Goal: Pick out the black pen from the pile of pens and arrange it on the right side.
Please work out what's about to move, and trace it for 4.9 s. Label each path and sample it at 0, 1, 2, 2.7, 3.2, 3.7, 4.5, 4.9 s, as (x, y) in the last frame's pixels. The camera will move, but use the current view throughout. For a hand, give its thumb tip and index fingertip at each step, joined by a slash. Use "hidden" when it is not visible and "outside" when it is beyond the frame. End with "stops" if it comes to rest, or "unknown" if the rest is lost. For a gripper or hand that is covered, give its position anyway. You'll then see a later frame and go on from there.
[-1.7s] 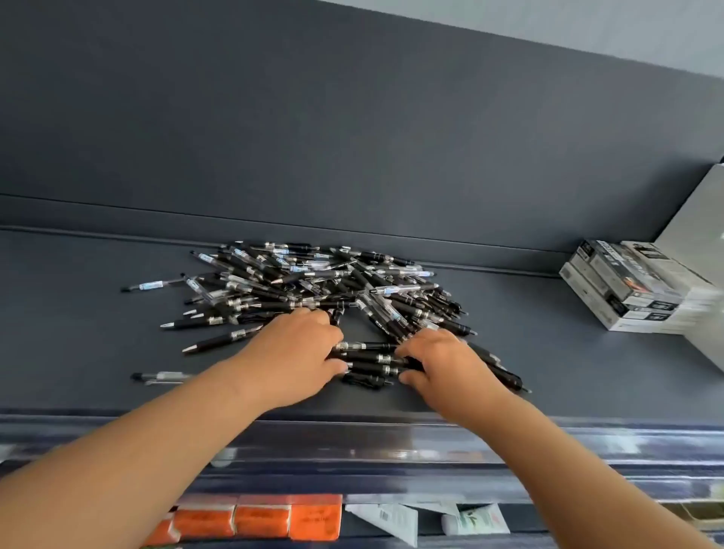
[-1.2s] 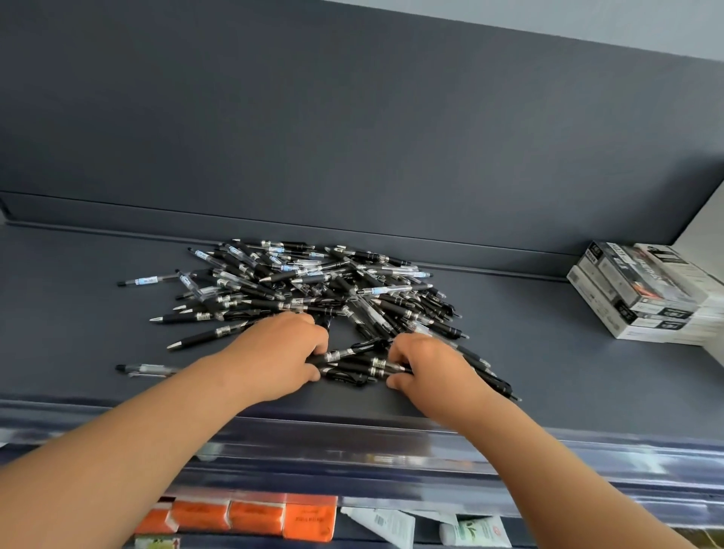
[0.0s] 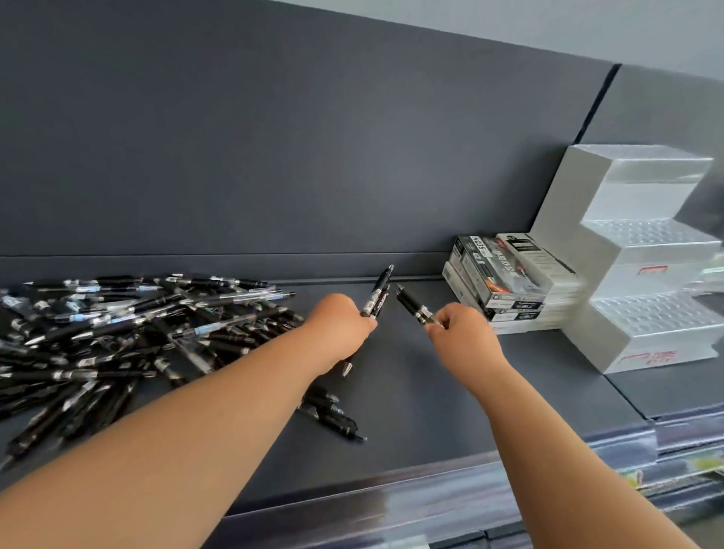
bunch of black pens: (372, 306) (389, 325) stops
bunch of black pens: (424, 315) (441, 332) stops
bunch of black pens: (319, 412) (319, 412) (319, 412) (276, 396) (250, 355) (278, 329) (372, 315) (370, 317)
bunch of black pens: hidden hidden hidden (278, 328) (283, 325) (332, 303) (417, 319) (412, 324)
left hand: (371, 321)/(359, 335) (320, 314)/(314, 289) (267, 398)/(280, 379) (224, 385)/(231, 380) (207, 345)/(220, 335) (237, 324)/(246, 316) (376, 329)/(364, 318) (332, 321)/(323, 286)
right hand: (430, 322)/(435, 328) (354, 333)/(355, 298) (300, 354)/(306, 343) (285, 337)/(295, 323) (298, 339)/(307, 335) (355, 323)/(359, 329) (413, 340)/(435, 315) (361, 325)/(376, 286)

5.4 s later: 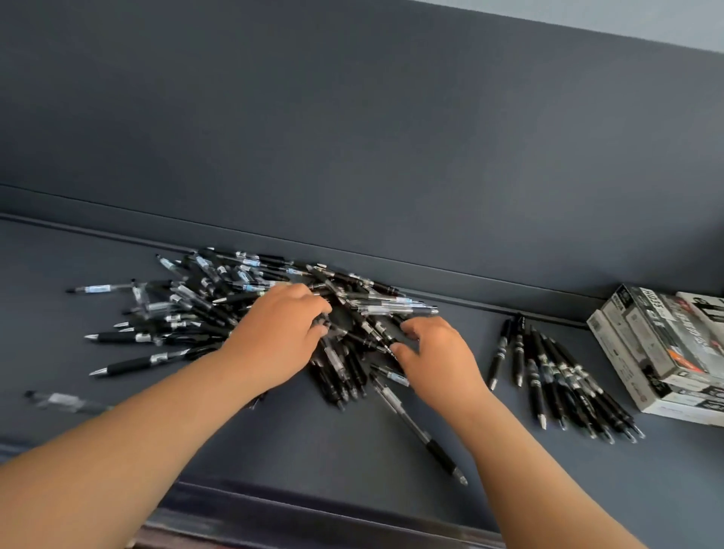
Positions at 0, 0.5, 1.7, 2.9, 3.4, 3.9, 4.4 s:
bunch of black pens: hidden (356, 324) (377, 308) (501, 349) (497, 377) (500, 362) (500, 362)
bunch of black pens: hidden (402, 334) (408, 331) (565, 343) (525, 362) (533, 368) (541, 374)
left hand: (329, 316)/(336, 297) (353, 333)/(365, 323) (360, 302)/(367, 289) (506, 340)/(509, 339) (485, 351)/(502, 350) (463, 330)/(468, 313) (382, 307)/(386, 281)
right hand: (396, 340)/(401, 320) (404, 337)/(407, 325) (420, 335)/(422, 339) (602, 377)/(593, 373) (540, 389)/(556, 353) (516, 368)/(525, 332) (465, 361)/(452, 350)

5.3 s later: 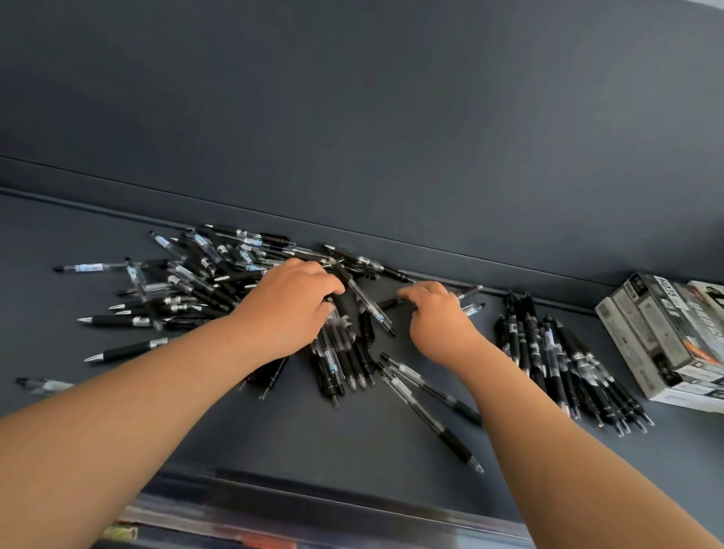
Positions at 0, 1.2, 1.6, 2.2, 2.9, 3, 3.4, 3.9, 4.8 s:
bunch of black pens: (269, 368) (282, 359) (274, 346) (273, 318) (436, 265) (482, 274) (534, 353) (533, 350) (513, 340)
bunch of black pens: hidden (362, 354) (356, 358) (374, 315) (537, 298) (571, 306) (571, 352) (568, 349) (544, 353)
left hand: (334, 294)/(349, 278) (298, 360)/(274, 345) (266, 359)/(260, 330) (257, 322)/(261, 311) (433, 249)/(441, 242) (479, 259)/(487, 253) (556, 362)/(553, 338) (559, 370)/(549, 331) (472, 356)/(470, 319)
right hand: (422, 317)/(396, 293) (367, 356)/(375, 348) (361, 360)/(366, 347) (387, 326)/(382, 315) (568, 309)/(574, 301) (605, 315)/(610, 308) (584, 375)/(583, 350) (560, 373)/(569, 370) (590, 376)/(608, 386)

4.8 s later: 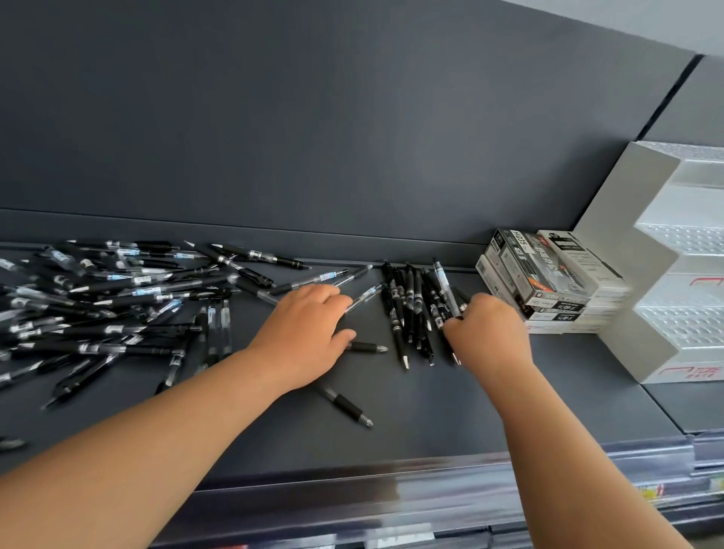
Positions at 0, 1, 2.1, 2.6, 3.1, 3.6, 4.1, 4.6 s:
clear pen with black grip: (448, 294) (257, 317) (257, 317) (257, 317) (257, 317) (257, 317) (257, 317) hidden
pair of black pens: hidden (232, 260) (249, 258) (353, 235) (419, 304) (435, 314) stops
bunch of clear pens: hidden hidden hidden hidden (319, 284) (311, 287) (267, 272) (272, 293)
bunch of clear pens: hidden hidden hidden (347, 301) (347, 301) (347, 301) (338, 298) (341, 288)
left hand: (358, 324)/(355, 291) (140, 307)/(142, 277) (202, 241)/(216, 242) (266, 234)/(264, 212) (300, 289)/(296, 279) (291, 285)/(288, 283) (261, 292)/(248, 295) (279, 302)/(286, 302)
right hand: (460, 321)/(471, 326) (282, 289)/(279, 289) (265, 266)/(270, 267) (377, 250)/(374, 254) (431, 310)/(441, 306) (376, 304)/(371, 298) (322, 296)/(323, 293) (357, 305)/(348, 299)

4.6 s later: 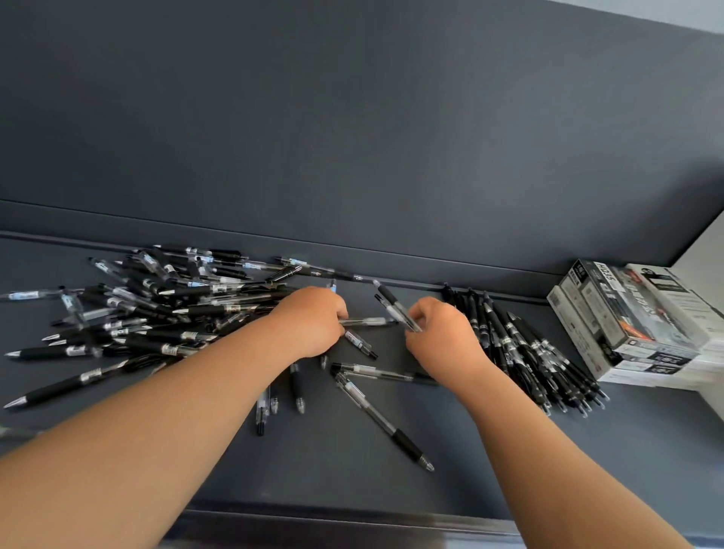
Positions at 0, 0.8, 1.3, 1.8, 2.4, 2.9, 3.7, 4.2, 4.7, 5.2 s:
bunch of clear pens: (334, 311) (345, 310) (327, 287) (13, 247) outside outside outside outside outside hidden
bunch of clear pens: (402, 311) (403, 332) (383, 299) (125, 262) outside outside outside stops
left hand: (340, 322)/(346, 321) (317, 325)/(324, 326) (332, 299)/(334, 290) (55, 271)/(73, 257) outside outside outside outside (72, 272)/(79, 218) (247, 308)/(261, 262)
right hand: (419, 332)/(410, 324) (416, 348)/(414, 346) (380, 317)/(367, 303) (99, 279)/(83, 265) outside outside outside outside (137, 291)/(153, 246) (352, 320)/(360, 301)

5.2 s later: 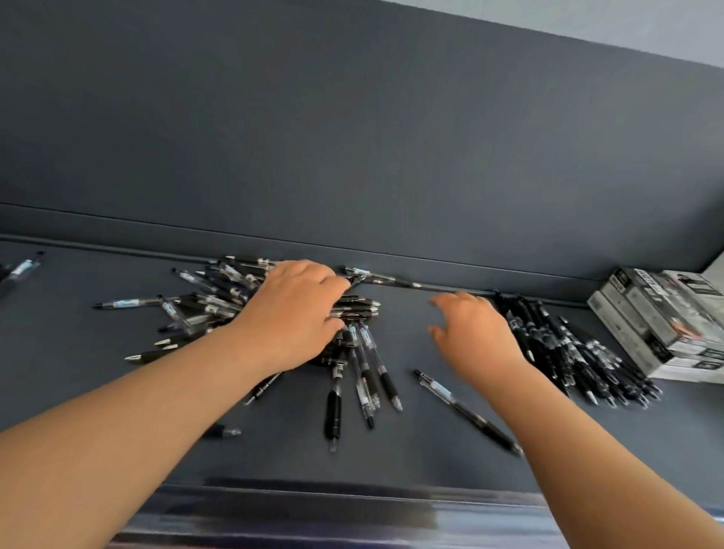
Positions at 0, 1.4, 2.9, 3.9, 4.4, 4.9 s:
clear pen with black grip: (467, 412) (410, 395) (411, 394) (411, 394) (411, 394) hidden
pair of black pens: hidden (351, 309) (393, 307) (443, 316) (462, 340) (462, 340)
black pen: (335, 405) (335, 405) (335, 405) (335, 405) (323, 395) (281, 317)
left hand: (349, 313)/(356, 271) (349, 369)/(337, 338) (383, 307)/(371, 301) (346, 320)/(346, 298) (340, 382)/(327, 363) (265, 334)/(277, 328)
right hand: (433, 324)/(436, 306) (367, 361)/(386, 330) (406, 318)/(409, 325) (424, 332)/(435, 299) (375, 363)/(387, 338) (339, 338)/(333, 324)

